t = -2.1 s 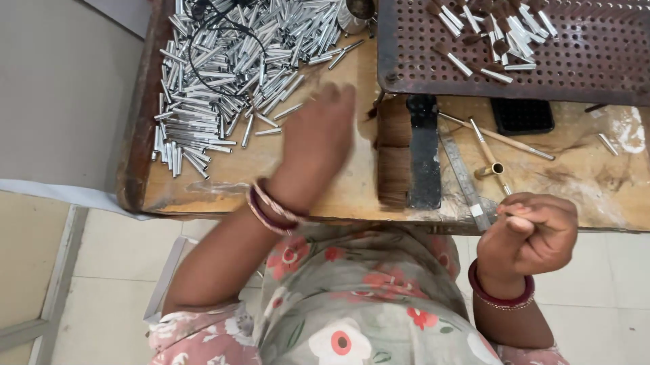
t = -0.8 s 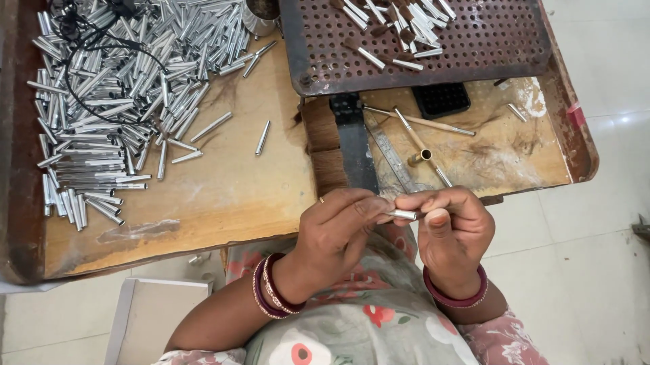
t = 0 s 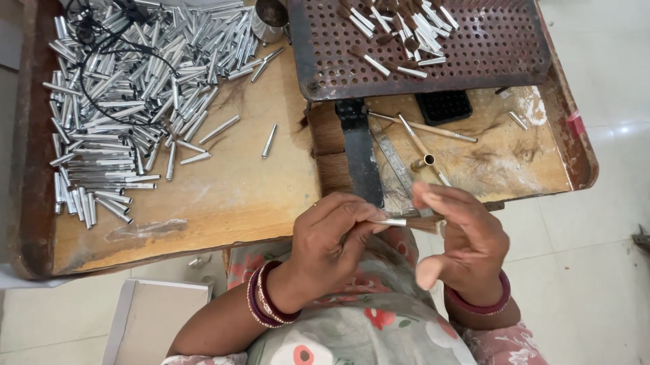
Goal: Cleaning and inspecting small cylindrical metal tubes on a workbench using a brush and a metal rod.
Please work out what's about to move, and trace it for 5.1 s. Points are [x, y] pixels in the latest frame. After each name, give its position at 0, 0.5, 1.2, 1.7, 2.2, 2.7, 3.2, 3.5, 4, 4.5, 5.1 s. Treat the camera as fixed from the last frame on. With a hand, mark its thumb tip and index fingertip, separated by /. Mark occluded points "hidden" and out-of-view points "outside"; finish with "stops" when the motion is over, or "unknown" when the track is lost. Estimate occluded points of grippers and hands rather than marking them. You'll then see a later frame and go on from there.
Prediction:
silver metal tube: [392, 222] [395, 223] [408, 192] [332, 188] [324, 174] [340, 188] [393, 233] [389, 238] [386, 229] [439, 219] [438, 236]
wooden rod with metal ends: [425, 152] [425, 152] [425, 152] [425, 152] [388, 206] [440, 162] stops
tuft of brown bristles: [422, 224] [414, 223] hidden hidden hidden hidden hidden hidden [379, 212] [432, 203] [429, 223]
left hand: [370, 222]/[376, 212] [382, 230]/[379, 218] [317, 163]/[316, 136] [340, 192]/[337, 183] [321, 182]/[324, 174] [336, 194]/[336, 197] [379, 231]/[378, 211] [369, 223]/[373, 223] [383, 231]/[380, 228] [408, 260]/[404, 238] [411, 280]/[402, 256]
right hand: [415, 269]/[426, 201] [422, 288]/[424, 211] [427, 206]/[431, 195] [438, 162]/[449, 150] [404, 217]/[415, 209] [440, 177]/[449, 171] [392, 240]/[399, 222] [388, 244]/[397, 230] [384, 243]/[398, 232] [437, 226]/[446, 219] [448, 240]/[443, 234]

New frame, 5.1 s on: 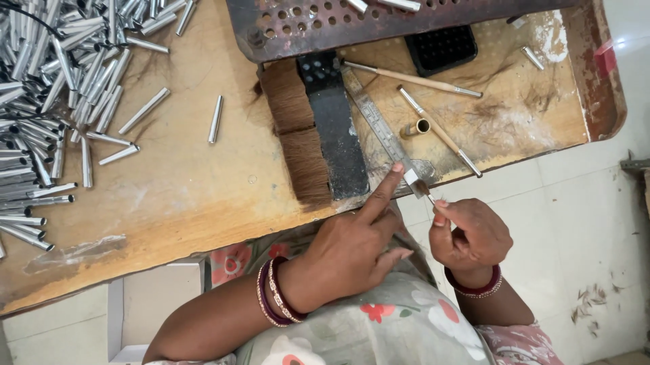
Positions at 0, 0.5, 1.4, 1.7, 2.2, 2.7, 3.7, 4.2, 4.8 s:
silver metal tube: [433, 202] [410, 142] outside stops
tuft of brown bristles: [422, 188] [395, 127] outside stops
tuft of brown bristles: hidden hidden hidden hidden hidden [360, 165] [433, 103] [428, 99] [423, 96]
left hand: [403, 256]/[392, 229] [319, 200]/[293, 110] [285, 242]/[266, 116] [231, 208]/[191, 127] [312, 185]/[303, 157] [305, 184]/[285, 152] [409, 137]/[412, 29] [411, 115]/[442, 45] [304, 132]/[297, 120]
right hand: [445, 207]/[440, 202] [426, 65]/[439, 30] [423, 191]/[356, 87] [326, 183]/[333, 170] [321, 161]/[331, 158] [369, 169]/[377, 159] [449, 93]/[453, 96] [434, 108]/[439, 100] [451, 103]/[501, 62]

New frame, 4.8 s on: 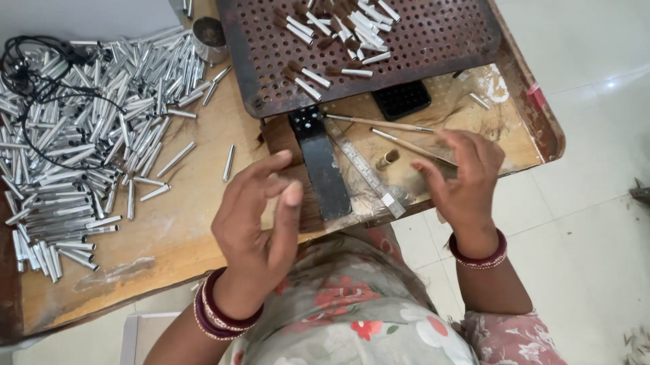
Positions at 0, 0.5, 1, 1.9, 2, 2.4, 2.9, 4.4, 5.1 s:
small brass cup: [388, 159] [406, 165] [406, 159] [398, 167] [386, 166] stops
tuft of brown bristles: [392, 155] [406, 164] [405, 158] [400, 154] [399, 154] [394, 197] [381, 215] [377, 222] [375, 233]
left hand: [293, 186]/[287, 179] [273, 190]/[263, 185] [275, 191]/[274, 193] [279, 202]/[270, 198] [292, 202]/[281, 192] [382, 213]/[379, 191] [375, 217]/[374, 224] [336, 229]/[342, 215] [341, 234]/[342, 225]
right hand: [415, 158]/[444, 126] [388, 171]/[400, 157] [387, 170]/[401, 157] [395, 163]/[403, 161] [398, 157]/[406, 156] [418, 195]/[409, 191] [381, 228]/[384, 206] [396, 220]/[387, 211] [382, 233]/[378, 222]

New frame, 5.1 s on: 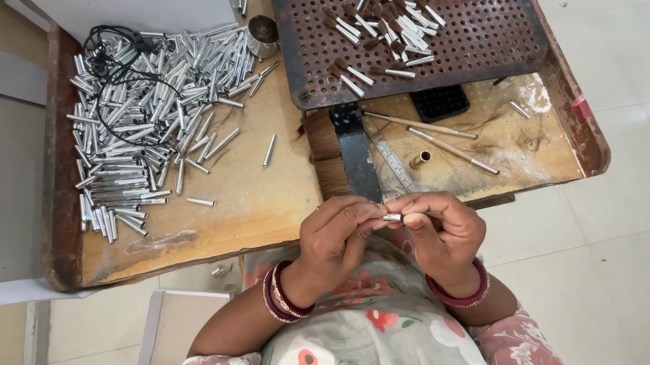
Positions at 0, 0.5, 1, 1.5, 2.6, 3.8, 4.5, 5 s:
silver metal tube: [390, 217] [383, 223] [383, 223] [390, 228] [325, 175] [397, 232] [392, 245] [387, 234]
wooden rod with metal ends: [453, 150] [453, 150] [453, 150] [453, 150] [467, 157] [445, 160] stops
tuft of brown bristles: [405, 218] hidden hidden hidden hidden [380, 221] stops
left hand: [372, 216]/[375, 206] [365, 224]/[372, 213] [368, 225]/[369, 215] [375, 232]/[378, 221] [319, 181]/[322, 171] [386, 234]/[389, 222] [364, 227]/[372, 226] [387, 238]/[381, 232]
right hand: [413, 218]/[409, 209] [392, 263]/[397, 212] [404, 287]/[397, 200] [388, 232]/[401, 216] [467, 158]/[477, 158] [388, 241]/[398, 216] [395, 257]/[402, 240] [383, 243]/[383, 240]

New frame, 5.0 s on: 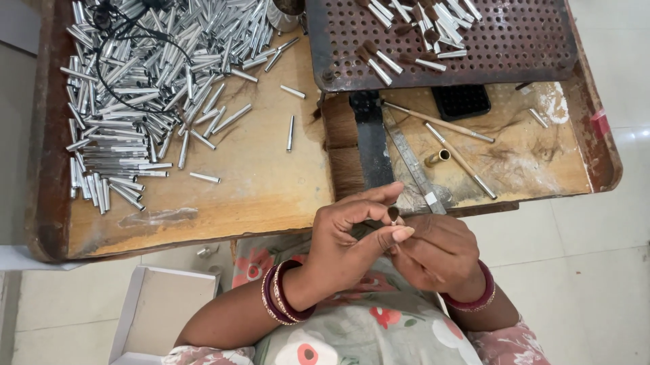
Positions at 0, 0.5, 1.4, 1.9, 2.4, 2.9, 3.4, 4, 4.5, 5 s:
silver metal tube: [398, 228] [425, 239] [473, 136] [436, 68] stops
small brass cup: [438, 157] [438, 157] [438, 157] [438, 157] [438, 157] [438, 157] [438, 157] [438, 157] [447, 158] [456, 158]
tuft of brown bristles: [393, 213] [416, 226] [454, 127] [414, 61] stops
tuft of brown bristles: hidden hidden hidden hidden hidden [360, 190] [393, 207] [472, 163] [454, 164] [459, 159]
left hand: [402, 233]/[395, 226] [422, 248]/[419, 228] [386, 221]/[386, 205] [371, 208]/[341, 145] [332, 202]/[318, 167] [346, 202]/[344, 192] [392, 211]/[387, 217] [421, 264]/[417, 223] [443, 165]/[460, 119] [437, 170]/[464, 104]
right hand: [394, 237]/[396, 235] [421, 242]/[438, 235] [485, 142]/[489, 138] [392, 197]/[397, 185] [353, 194]/[358, 191] [366, 187]/[371, 185] [399, 211]/[406, 206] [484, 160]/[482, 162] [460, 156]/[458, 157] [431, 196]/[461, 141]

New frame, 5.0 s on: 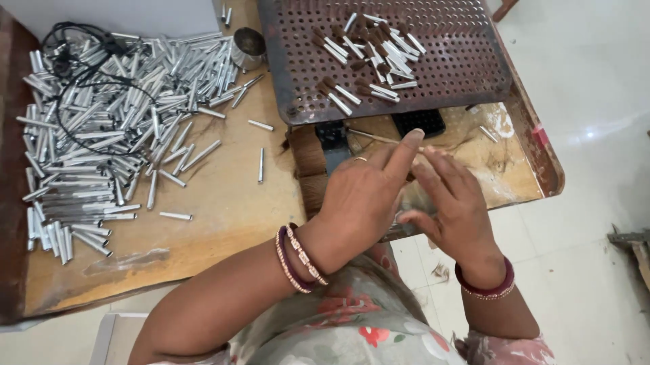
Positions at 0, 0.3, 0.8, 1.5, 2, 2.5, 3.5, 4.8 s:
silver metal tube: [261, 125] [261, 125] [261, 125] [261, 125] [261, 125] [261, 125] hidden [383, 244]
small brass cup: [417, 177] [420, 176] [429, 179] [415, 175] [399, 178] stops
tuft of brown bristles: [420, 177] [423, 174] [432, 175] [415, 173] [410, 178] [404, 222] [423, 219] hidden
left hand: [399, 191]/[414, 129] [379, 210]/[371, 189] [311, 192]/[299, 195] [307, 198]/[297, 192] [352, 209]/[340, 194] [392, 219]/[392, 226] [260, 124]/[260, 111] [363, 245]/[374, 231]
right hand: [396, 215]/[417, 162] [409, 184]/[422, 172] [411, 179]/[423, 167] [400, 185]/[414, 168] [426, 173]/[424, 174] [423, 228]/[416, 220] [436, 220]/[439, 209] [387, 255]/[397, 239]

